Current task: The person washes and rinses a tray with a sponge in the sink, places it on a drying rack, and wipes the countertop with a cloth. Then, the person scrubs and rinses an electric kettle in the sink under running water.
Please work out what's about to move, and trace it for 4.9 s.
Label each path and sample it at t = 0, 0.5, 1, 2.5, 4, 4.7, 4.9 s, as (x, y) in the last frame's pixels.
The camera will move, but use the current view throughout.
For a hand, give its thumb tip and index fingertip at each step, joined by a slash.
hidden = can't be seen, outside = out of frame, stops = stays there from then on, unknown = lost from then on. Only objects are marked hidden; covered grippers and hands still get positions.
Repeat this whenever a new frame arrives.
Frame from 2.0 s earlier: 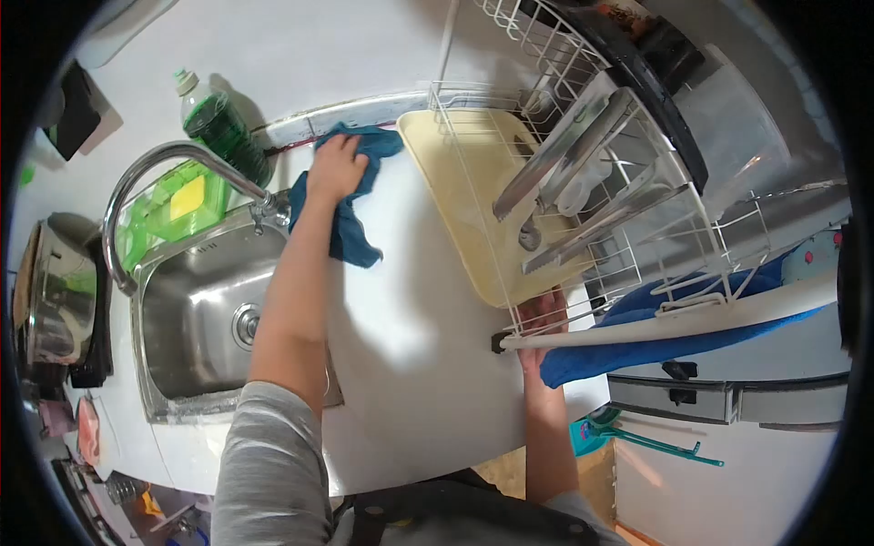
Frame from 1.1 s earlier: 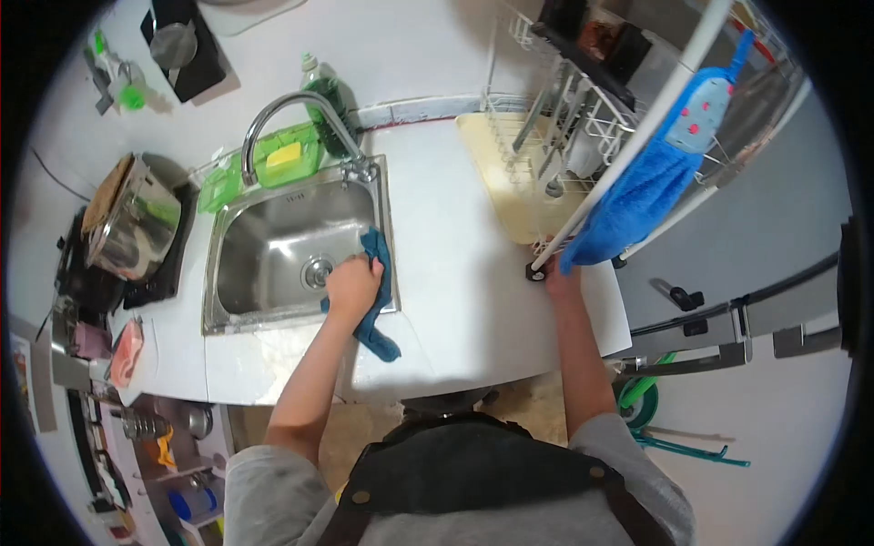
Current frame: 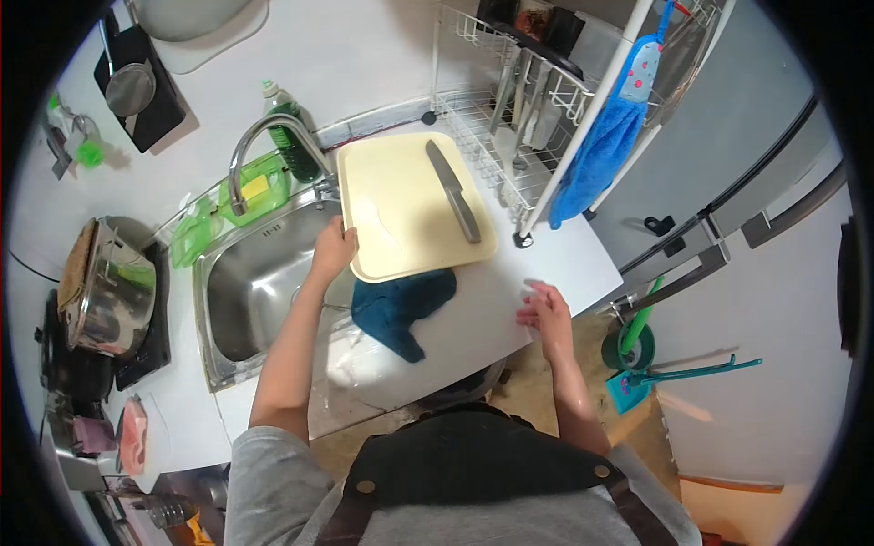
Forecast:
cream plastic tray: (414, 205) (409, 282) (389, 334) (305, 313) (300, 294) (308, 295) (307, 301)
steel kitchen knife: (453, 191) (453, 191) (456, 285) (190, 403) stops
yellow and green sponge: (254, 188) (254, 188) (254, 188) (254, 188) (263, 182) (339, 282) (332, 251)
chrome gooseneck faucet: (273, 120) (273, 120) (273, 120) (300, 113) (280, 115) stops
left hand: (351, 228)/(345, 224) (331, 302)/(322, 281) (466, 370)/(439, 324) (317, 216)/(318, 202) (263, 185)/(259, 183) (324, 299)/(330, 290) (326, 262)/(328, 255)
right hand: (535, 297)/(530, 286) (481, 322)/(473, 314) (479, 381)/(469, 371) (353, 302)/(362, 315) (351, 288)/(346, 274) (336, 293)/(349, 275) (334, 296)/(344, 279)

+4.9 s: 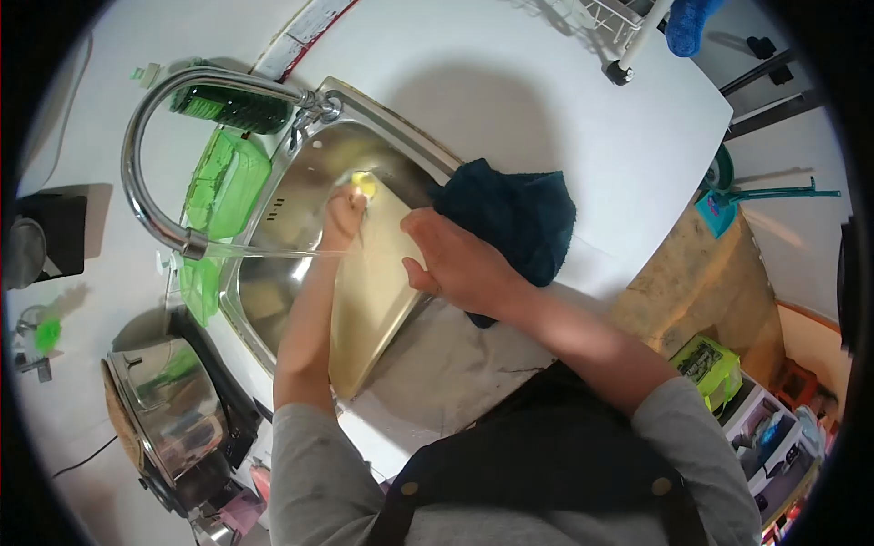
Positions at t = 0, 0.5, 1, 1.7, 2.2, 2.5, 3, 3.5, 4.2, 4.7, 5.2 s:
cream plastic tray: (374, 289) (375, 289) (363, 310) (363, 302) (372, 289) (380, 281) (368, 283) (369, 286) (361, 295) stops
yellow and green sponge: (362, 186) (375, 208) (341, 238) (349, 362) (315, 243) (358, 200) (363, 332) (329, 234) (313, 292) (306, 283) (314, 304)
left hand: (363, 202)/(360, 193) (367, 221)/(367, 225) (340, 236)/(340, 228) (345, 367)/(343, 379) (320, 245)/(316, 246) (360, 188)/(358, 195) (358, 317)/(357, 311) (337, 230)/(332, 234) (308, 304)/(306, 303) (305, 282)/(304, 286) (312, 309)/(310, 309)
right hand: (410, 263)/(412, 231) (409, 271)/(406, 246) (414, 331)/(421, 299) (417, 328)/(420, 298) (416, 322)/(424, 288) (415, 324)/(422, 288) (417, 320)/(421, 287) (417, 321)/(413, 284) (410, 325)/(414, 286) (413, 323)/(420, 289) (409, 321)/(411, 286)

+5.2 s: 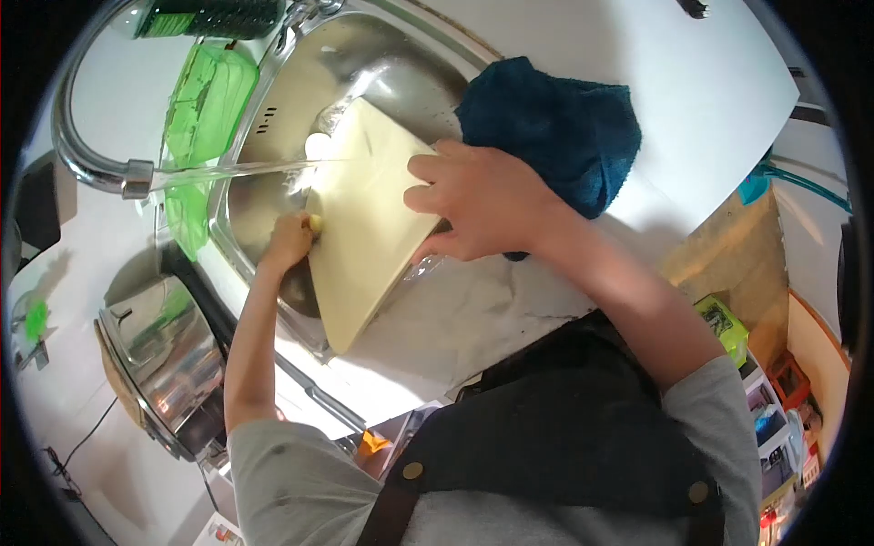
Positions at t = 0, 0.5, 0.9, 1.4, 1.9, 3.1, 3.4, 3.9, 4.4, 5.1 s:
cream plastic tray: (369, 218) (365, 213) (374, 223) (372, 213) (342, 200) (365, 223) (365, 223) (365, 223) (357, 190) (354, 389)
yellow and green sponge: (313, 224) (404, 175) (387, 127) (364, 103) (376, 205) (328, 112) (298, 209) (264, 55) (207, 108) (207, 108)
left hand: (311, 230)/(309, 229) (397, 186)/(393, 168) (377, 140)/(383, 130) (370, 112)/(373, 98) (351, 286)/(364, 249) (257, 199)/(286, 184) (284, 259)/(293, 258) (236, 93)/(237, 94) (275, 129)/(285, 147) (417, 85)/(431, 20)
right hand: (425, 251)/(429, 205) (434, 253)/(435, 207) (425, 243)/(417, 170) (425, 252)/(394, 145) (405, 222)/(376, 146) (311, 130)/(318, 126) (224, 164)/(260, 158) (373, 212)/(422, 261) (350, 225)/(365, 203) (424, 407)/(388, 327)

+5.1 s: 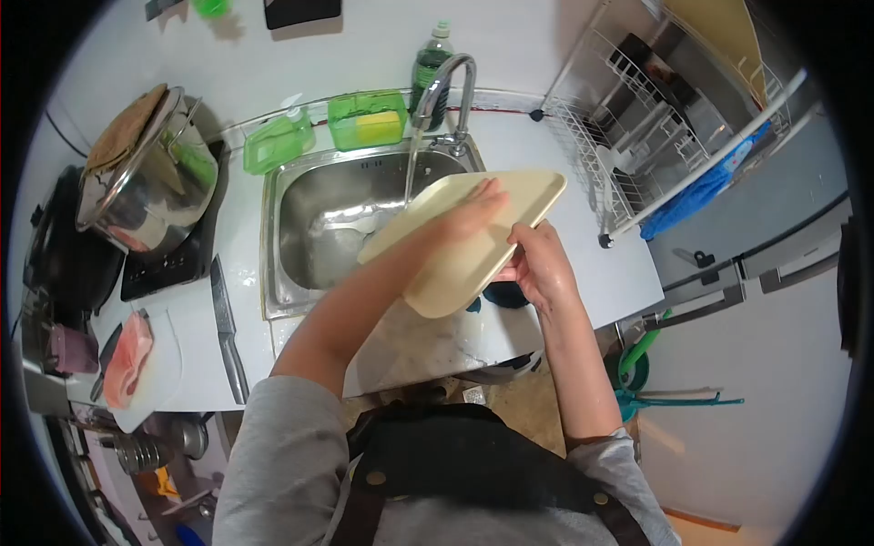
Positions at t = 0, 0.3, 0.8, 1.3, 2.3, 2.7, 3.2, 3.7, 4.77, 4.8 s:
cream plastic tray: (464, 240) (457, 241) (322, 174) (386, 209) (451, 220) (449, 232) (440, 239) (426, 248) stops
yellow and green sponge: (377, 128) (377, 128) (377, 128) (377, 128) (363, 118) (408, 208) (373, 215) (474, 206) (355, 213) (342, 218)
left hand: (497, 205)/(508, 193) (385, 207)/(363, 192) (243, 133)/(239, 132) (346, 247)/(358, 208) (367, 113)/(362, 105) (414, 218)/(408, 204) (368, 215)/(368, 223) (465, 211)/(467, 200) (353, 218)/(350, 220) (341, 224)/(337, 225)
right hand: (512, 235)/(500, 225) (557, 235)/(536, 225) (406, 205)/(397, 212) (414, 161)/(388, 176) (506, 199)/(470, 187) (498, 222)/(461, 203) (483, 224)/(457, 211) (489, 223)/(463, 206) (466, 216)/(453, 210) (466, 216)/(453, 210)

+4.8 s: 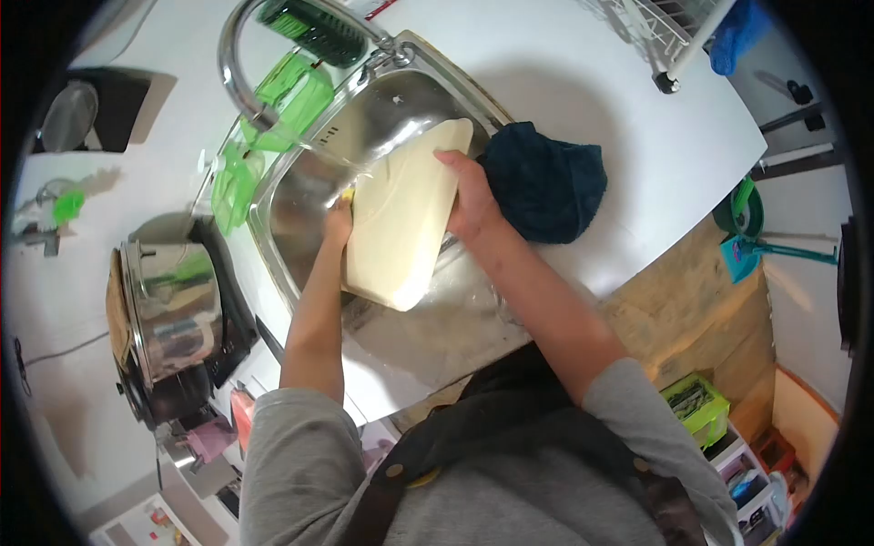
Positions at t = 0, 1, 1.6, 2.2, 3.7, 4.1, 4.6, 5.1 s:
cream plastic tray: (404, 216) (412, 209) (386, 220) (396, 227) (398, 202) (224, 210) (337, 205) (432, 226)
yellow and green sponge: (347, 195) hidden (417, 101) (409, 114) (294, 98) stops
left hand: (349, 202)/(349, 202) (358, 165)/(362, 161) (425, 144)/(397, 119) (419, 136)/(414, 125) (289, 186)/(327, 176) (131, 235)/(156, 241) (323, 240)/(344, 217) (387, 115)/(354, 123)
right hand: (440, 150)/(423, 148) (521, 101)/(447, 109) (470, 108)/(423, 111) (474, 129)/(431, 130) (506, 31)/(452, 50) (371, 120)/(349, 137) (357, 147)/(343, 157) (474, 200)/(415, 134)

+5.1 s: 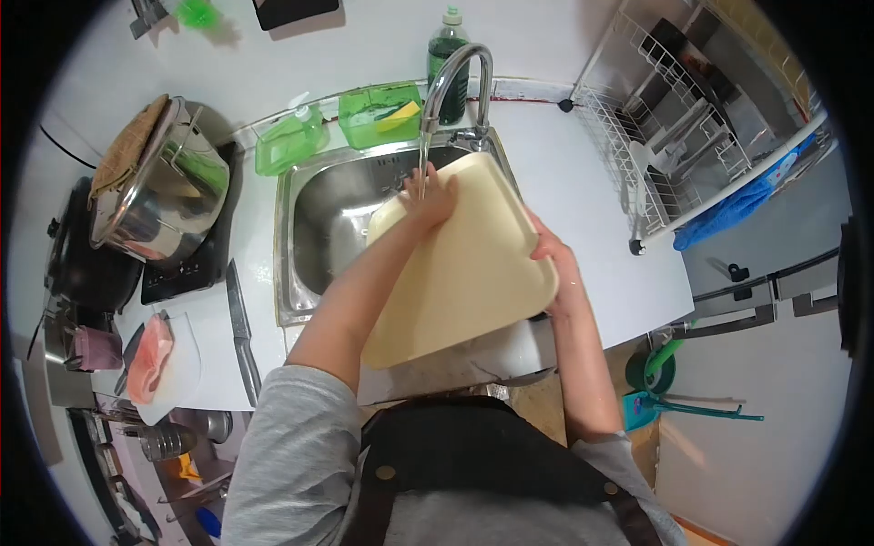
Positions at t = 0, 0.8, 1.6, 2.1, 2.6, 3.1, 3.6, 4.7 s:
dark teal cloth: (541, 315) (541, 315) (541, 315) (571, 352) (656, 414) (751, 474) (730, 508) hidden
cream plastic tray: (462, 265) (297, 182) (236, 169) (343, 314) (341, 322) stops
left hand: (456, 178)/(423, 167) (238, 186)/(229, 170) (165, 207)/(163, 197) (271, 279)/(272, 265) (543, 374)/(520, 298) (669, 371)/(667, 342) (590, 295)/(620, 315) (595, 438)/(626, 409)
right hand: (535, 252)/(509, 203) (454, 164)/(450, 131) (478, 202)/(485, 177) (545, 305)/(553, 275) (650, 350)/(675, 309) (682, 350)/(664, 329) (591, 460)/(609, 434) (691, 391)/(649, 272)

